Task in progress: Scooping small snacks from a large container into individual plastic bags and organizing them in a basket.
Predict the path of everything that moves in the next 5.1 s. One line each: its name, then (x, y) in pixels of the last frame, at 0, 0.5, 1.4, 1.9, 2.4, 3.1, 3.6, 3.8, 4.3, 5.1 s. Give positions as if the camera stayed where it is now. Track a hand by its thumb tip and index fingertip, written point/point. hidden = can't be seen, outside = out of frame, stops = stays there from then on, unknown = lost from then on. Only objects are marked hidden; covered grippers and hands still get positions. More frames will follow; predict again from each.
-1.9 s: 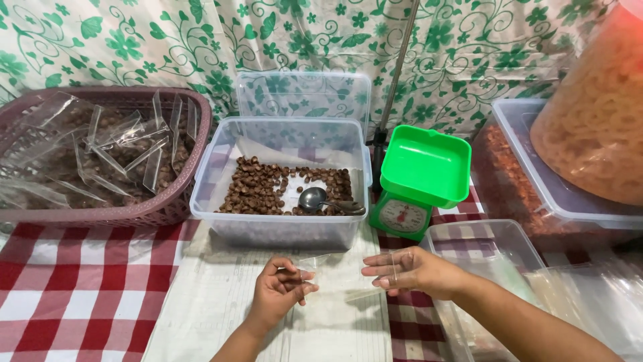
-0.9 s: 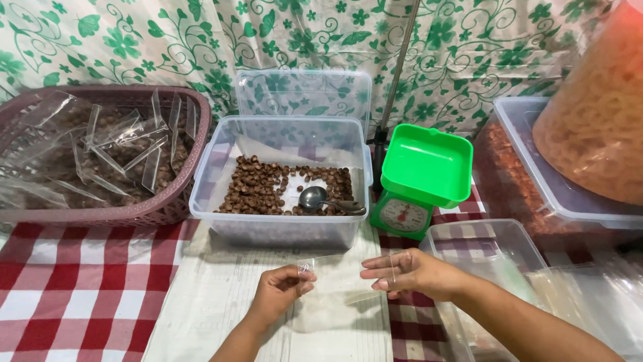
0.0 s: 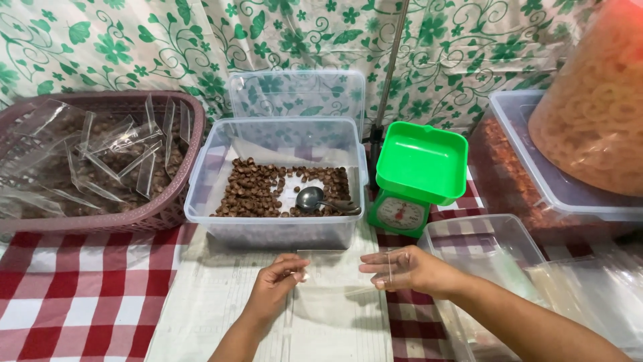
left hand: (302, 274)/(309, 263) (299, 264)/(305, 268) (295, 260)/(301, 269) (292, 264)/(293, 274) (297, 267)/(300, 268) (293, 265)/(294, 271) (293, 266)/(293, 273) (293, 268)/(293, 275) (289, 266)/(291, 265) (297, 266)/(298, 272)

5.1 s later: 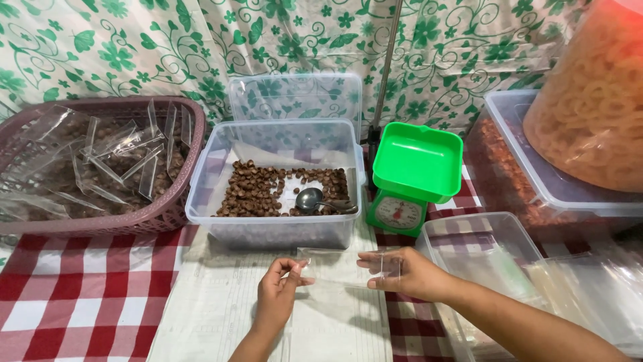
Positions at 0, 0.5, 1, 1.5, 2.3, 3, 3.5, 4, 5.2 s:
small clear plastic bag: (349, 267) (347, 271) (346, 270) (347, 272) (345, 273) (346, 274) (347, 272) (339, 288) (299, 277)
left hand: (297, 266)/(298, 271) (294, 269)/(295, 275) (294, 267)/(294, 272) (294, 263)/(300, 269) (291, 263)/(296, 272) (291, 264)/(297, 272) (296, 266)/(287, 258) (382, 294)/(375, 247) (326, 277)/(309, 242)
right hand: (369, 286)/(358, 256) (367, 289)/(356, 258) (367, 290)/(356, 258) (367, 291)/(355, 259) (365, 292)/(353, 259) (365, 291)/(355, 261) (367, 288)/(357, 260) (366, 291)/(359, 285) (341, 225)/(339, 177)

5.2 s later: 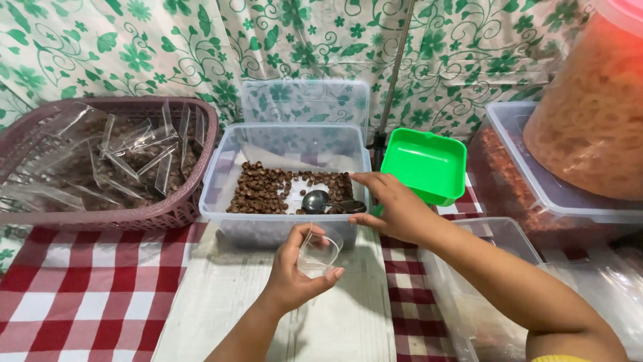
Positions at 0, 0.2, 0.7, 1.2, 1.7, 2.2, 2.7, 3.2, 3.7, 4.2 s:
small clear plastic bag: (312, 269) (305, 269) (279, 268) (248, 270) (230, 274) (236, 269) (281, 241) (270, 163) (301, 173) (300, 172)
metal spoon with dark handle: (334, 204) (334, 205) (328, 203) (302, 180) (284, 172) (293, 170) (338, 134) (375, 106) (382, 98) (371, 109)
spoonful of brown snack pieces: hidden hidden hidden hidden hidden (255, 192) (284, 158) (316, 121) (318, 114) (308, 127)
left hand: (339, 270)/(323, 237) (330, 269)/(315, 237) (304, 266)/(285, 236) (270, 265)/(250, 240) (252, 268)/(229, 244) (262, 262)/(233, 238) (313, 256)/(287, 208) (296, 148)/(256, 131) (319, 166)/(288, 148) (319, 167)/(286, 148)
right hand: (351, 223)/(351, 177) (347, 218)/(344, 205) (359, 196)/(352, 185) (313, 168)/(310, 157) (277, 159)/(275, 158) (308, 146)/(310, 141) (377, 98)/(380, 94) (431, 71)/(434, 74) (437, 64)/(441, 62) (418, 75)/(424, 71)

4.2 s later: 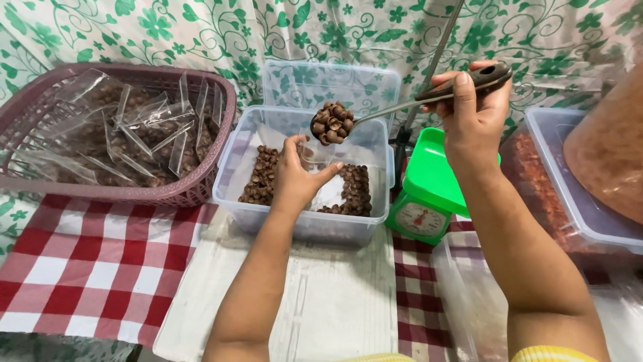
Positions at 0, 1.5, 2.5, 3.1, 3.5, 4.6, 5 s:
metal spoon with dark handle: (402, 107) (382, 122) (366, 133) (355, 138) (346, 146) (342, 162) (345, 163)
spoonful of brown snack pieces: (333, 123) (326, 130) (324, 133) (323, 136) (319, 143) hidden hidden
right hand: (466, 77)/(472, 72) (423, 109)/(441, 96) (389, 140)/(406, 125) (374, 148)/(390, 132) (360, 168)/(373, 150) (342, 197)/(349, 185) (347, 193)/(361, 189)

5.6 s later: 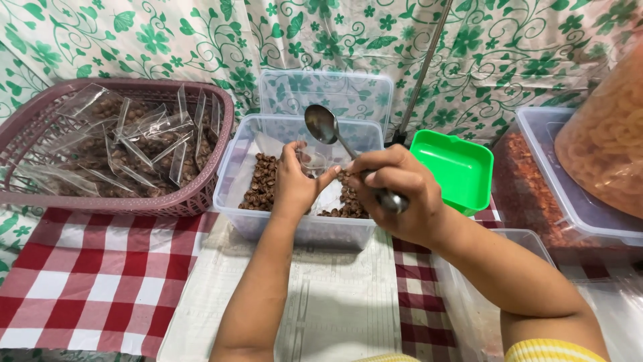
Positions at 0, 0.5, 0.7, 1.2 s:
small clear plastic bag: (314, 171) (310, 173) (307, 174) (270, 175)
metal spoon with dark handle: (350, 153) (361, 149) (349, 172) (344, 182)
left hand: (340, 170)/(303, 147) (337, 172)/(301, 148) (332, 168)/(297, 145) (295, 166)/(262, 148)
right hand: (351, 179)/(368, 183) (364, 143)/(375, 136) (345, 163)/(351, 149) (340, 181)/(339, 169)

